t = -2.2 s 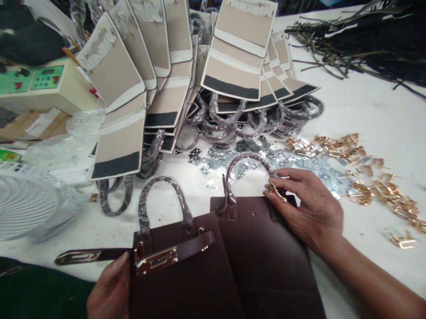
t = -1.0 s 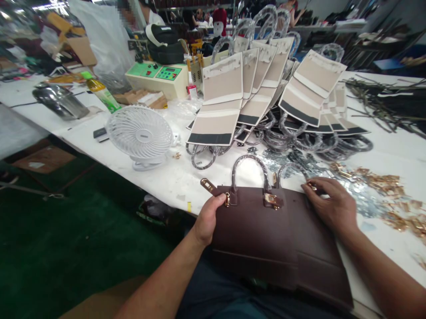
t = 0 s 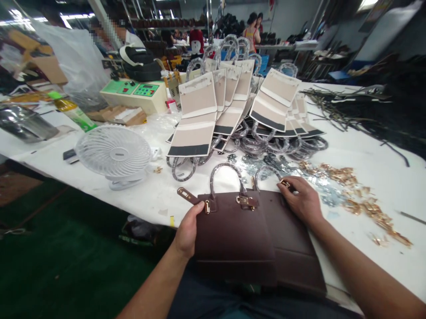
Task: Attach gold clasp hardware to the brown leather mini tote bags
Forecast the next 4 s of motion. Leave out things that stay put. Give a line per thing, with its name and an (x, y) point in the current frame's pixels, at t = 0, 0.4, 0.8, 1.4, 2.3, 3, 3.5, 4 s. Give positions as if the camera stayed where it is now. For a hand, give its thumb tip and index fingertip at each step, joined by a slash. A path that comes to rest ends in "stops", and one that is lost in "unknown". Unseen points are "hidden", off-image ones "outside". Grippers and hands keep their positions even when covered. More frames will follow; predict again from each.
brown leather mini tote panel: (233, 237) (231, 239) (235, 238) (229, 237) (230, 242) (231, 239) (174, 212) (174, 204)
gold turn-lock clasp: (286, 184) (288, 183) (287, 183) (241, 244) (233, 225) (284, 254) (311, 256) (308, 248)
left hand: (206, 204)/(221, 200) (207, 203)/(222, 198) (207, 204)/(223, 200) (205, 204)/(224, 201) (205, 205)/(216, 197) (203, 205)/(221, 202) (150, 135)/(179, 143) (206, 145)/(204, 132)
right hand: (280, 185)/(281, 182) (282, 184)/(282, 181) (281, 184)/(281, 181) (244, 244)/(238, 235) (231, 229)/(227, 223) (277, 258)/(273, 247) (306, 260)/(301, 248) (303, 251)/(301, 241)

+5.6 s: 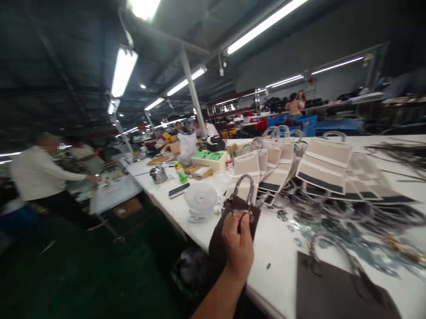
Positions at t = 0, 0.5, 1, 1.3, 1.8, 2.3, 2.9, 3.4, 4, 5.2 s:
brown leather mini tote panel: (226, 237) (270, 244) (256, 239) stops
brown leather mini tote panel: (339, 297) (339, 297) outside outside outside (368, 310) (352, 302) (347, 301) (344, 301) (347, 298)
gold turn-lock clasp: hidden hidden hidden outside (394, 317) (381, 290) (362, 274) (356, 275) stops
left hand: (244, 217)/(249, 218) (280, 196)/(277, 192) (320, 275)/(308, 250) (327, 271)/(313, 248) (340, 261)/(327, 250) (340, 266)/(339, 265) (337, 264)/(340, 266) (336, 265)/(338, 266) stops

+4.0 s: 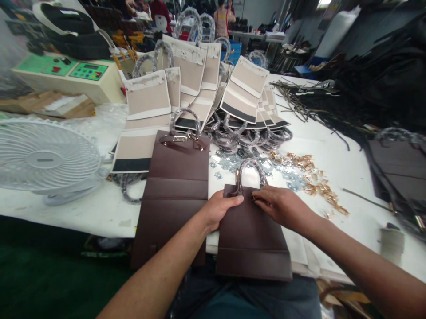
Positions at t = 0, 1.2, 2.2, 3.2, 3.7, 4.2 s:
brown leather mini tote panel: (252, 232) (261, 222) (262, 209) (259, 229) (252, 230) (247, 242)

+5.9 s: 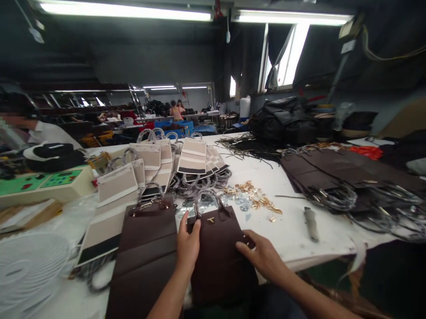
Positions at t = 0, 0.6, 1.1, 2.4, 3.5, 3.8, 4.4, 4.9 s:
brown leather mini tote panel: (221, 253) (222, 258) (225, 261) (219, 265) (216, 267) (222, 264) (227, 261) (230, 259)
gold turn-lock clasp: (211, 220) (213, 224) (218, 226) hidden hidden hidden (217, 228) (218, 230)
small gold strap fitting: hidden (270, 216) (260, 216) (202, 231) (201, 232) (200, 227) (205, 231) (206, 233)
small gold strap fitting: hidden hidden hidden hidden hidden hidden (280, 205) (262, 216)
left hand: (199, 220)/(192, 213) (204, 222)/(200, 229) (194, 227)/(195, 224) (195, 233)/(195, 227) (195, 230)/(196, 226) (196, 225)/(196, 224) (207, 230)/(200, 222) (234, 220)/(239, 215)

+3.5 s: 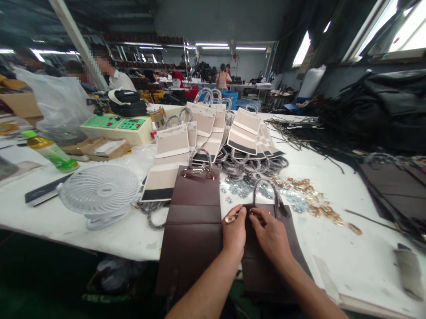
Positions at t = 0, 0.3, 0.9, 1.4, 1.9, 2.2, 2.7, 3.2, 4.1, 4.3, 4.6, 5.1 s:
brown leather mini tote panel: (266, 255) (265, 254) (263, 250) (265, 253) (262, 256) (265, 266) (269, 266) (270, 274) (274, 274) (274, 273) (275, 271) (275, 275)
gold turn-lock clasp: hidden hidden (252, 213) (253, 217) (253, 221) (253, 223) hidden hidden hidden hidden hidden hidden
small gold strap fitting: (251, 213) (246, 209) (239, 211) (239, 215) (239, 219) (238, 229) hidden hidden hidden hidden hidden hidden
small gold strap fitting: hidden hidden (343, 219) (312, 225) (291, 229) (272, 233) (289, 229) (289, 232) stops
left hand: (245, 208)/(245, 204) (247, 204)/(244, 201) (258, 213)/(248, 200) (292, 215)/(299, 211) (286, 214)/(289, 216) (291, 221)/(297, 218) (300, 227)/(290, 213) (295, 240)/(282, 222) (306, 238)/(297, 231) (306, 236)/(300, 232) (310, 236)/(303, 236) (310, 238)/(302, 236)
right hand: (252, 213)/(249, 209) (256, 215)/(249, 207) (356, 220)/(352, 221) (339, 226)/(328, 223) (307, 229)/(302, 227) (296, 234)/(287, 228) (309, 228)/(302, 225) (311, 234)/(306, 228) (315, 241)/(308, 233) (317, 241)/(309, 234) (318, 243)/(310, 236) (317, 242)/(307, 238)

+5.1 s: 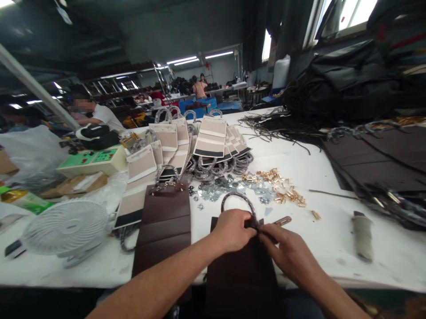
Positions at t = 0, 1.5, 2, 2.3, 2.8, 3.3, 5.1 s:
brown leather mini tote panel: (164, 230) (164, 259) (157, 228) (102, 214) outside outside hidden
brown leather mini tote panel: (241, 275) hidden (206, 150) (206, 150) (206, 150) (206, 150) hidden
small gold strap fitting: (258, 230) hidden (209, 127) (209, 127) (209, 127) hidden hidden
left hand: (254, 233)/(247, 232) (144, 215)/(130, 206) (134, 186)/(143, 187) (51, 171)/(79, 169) outside outside unknown

